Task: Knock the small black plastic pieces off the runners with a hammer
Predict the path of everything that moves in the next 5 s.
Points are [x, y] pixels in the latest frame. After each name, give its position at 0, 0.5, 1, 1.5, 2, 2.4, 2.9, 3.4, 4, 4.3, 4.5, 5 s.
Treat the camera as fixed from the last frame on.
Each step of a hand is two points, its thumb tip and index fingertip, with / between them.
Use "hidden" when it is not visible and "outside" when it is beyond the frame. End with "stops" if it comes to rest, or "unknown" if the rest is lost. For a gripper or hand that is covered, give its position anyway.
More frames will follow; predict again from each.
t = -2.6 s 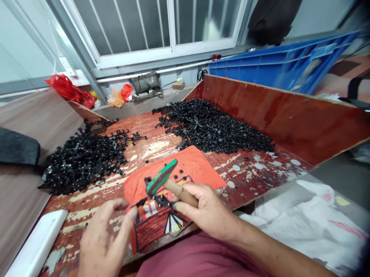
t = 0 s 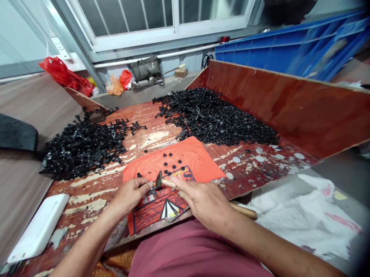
green-headed hammer with wooden handle: [182, 189] [180, 187] [186, 175] [157, 185] [159, 175] [171, 187] [187, 200] [187, 199] [176, 193] [176, 191] [176, 187] [176, 186]
black plastic runner: [149, 185] [148, 186] [148, 186] [125, 207] [119, 213] [133, 195] [144, 191] stops
right hand: [183, 193]/[171, 178] [182, 193]/[170, 176] [186, 181]/[178, 171] [159, 188]/[160, 189] [158, 185]/[160, 187] [171, 195]/[171, 196] [186, 203]/[177, 193] [186, 199]/[176, 189] [176, 196]/[167, 183] [176, 197]/[166, 183] [177, 190]/[167, 178] [179, 196]/[165, 180]

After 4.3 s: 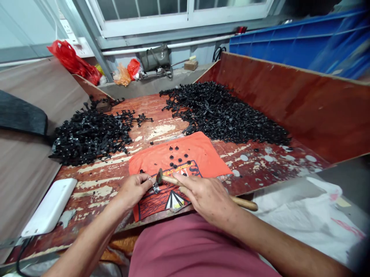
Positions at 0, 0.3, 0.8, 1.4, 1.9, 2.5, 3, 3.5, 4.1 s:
green-headed hammer with wooden handle: [182, 183] [183, 179] [183, 178] [188, 168] [191, 167] [210, 174] [207, 175] [207, 175] [199, 161]
black plastic runner: [151, 182] [151, 182] [152, 183] [156, 175] [175, 189] [158, 175] [159, 174] [159, 174] hidden
left hand: [160, 179]/[152, 190] [160, 178]/[154, 189] [158, 180]/[155, 188] [161, 176]/[160, 178] [167, 186]/[166, 174] [168, 161]/[164, 170] stops
right hand: [182, 188]/[172, 174] [185, 182]/[174, 170] [186, 188]/[173, 171] [180, 181]/[181, 179] [186, 181]/[186, 180] [208, 180]/[204, 178] [206, 177]/[200, 175] [207, 177]/[198, 170] [199, 165]/[190, 151]

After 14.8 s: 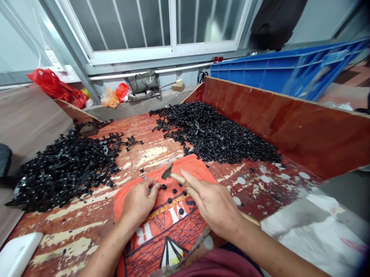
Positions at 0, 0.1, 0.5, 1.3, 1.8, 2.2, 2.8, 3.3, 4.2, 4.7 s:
green-headed hammer with wooden handle: [189, 185] [188, 187] [186, 189] [211, 206] [213, 208] [213, 207] [212, 208] [212, 207] [195, 202] [194, 205]
black plastic runner: [150, 187] [150, 186] [153, 184] [144, 205] [158, 205] [125, 198] [156, 217] [162, 214] [161, 218] [161, 217]
left hand: [156, 184]/[156, 191] [156, 184]/[156, 191] [157, 182]/[159, 184] [147, 196]/[149, 192] [162, 215]/[163, 206] [112, 212]/[120, 199] [157, 201]/[153, 218] [163, 200]/[156, 216] [163, 199]/[157, 216] [166, 198]/[160, 216]
right hand: [189, 189]/[180, 173] [188, 189]/[180, 173] [185, 190]/[179, 175] [215, 209]/[201, 193] [213, 209]/[201, 193] [213, 209]/[200, 194] [213, 210]/[201, 194] [212, 209]/[200, 194] [196, 206]/[185, 186] [196, 208]/[185, 188]

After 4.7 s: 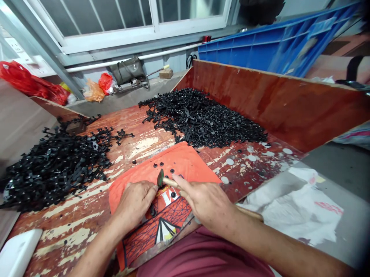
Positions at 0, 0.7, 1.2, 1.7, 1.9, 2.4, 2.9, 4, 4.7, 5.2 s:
green-headed hammer with wooden handle: [183, 188] [182, 184] [191, 183] [180, 187] [180, 178] [180, 185] [199, 174] [174, 173] [194, 172] [193, 172]
black plastic runner: [153, 202] [154, 202] [152, 201] [153, 203] [153, 204] [154, 202] [158, 181] [157, 184] [147, 166] [147, 167]
left hand: [157, 185]/[153, 201] [157, 186]/[154, 201] [153, 186]/[149, 203] [156, 187]/[153, 202] [155, 188]/[153, 202] [154, 186]/[153, 199] [158, 175]/[156, 172] [157, 186]/[143, 164] [152, 161]/[151, 160] [153, 162]/[151, 160]
right hand: [185, 190]/[174, 174] [185, 186]/[174, 168] [193, 185]/[181, 169] [183, 189]/[171, 171] [181, 188]/[169, 170] [182, 187]/[171, 170] [193, 184]/[191, 184] [170, 188]/[169, 183] [195, 178]/[193, 178] [195, 177]/[193, 181]

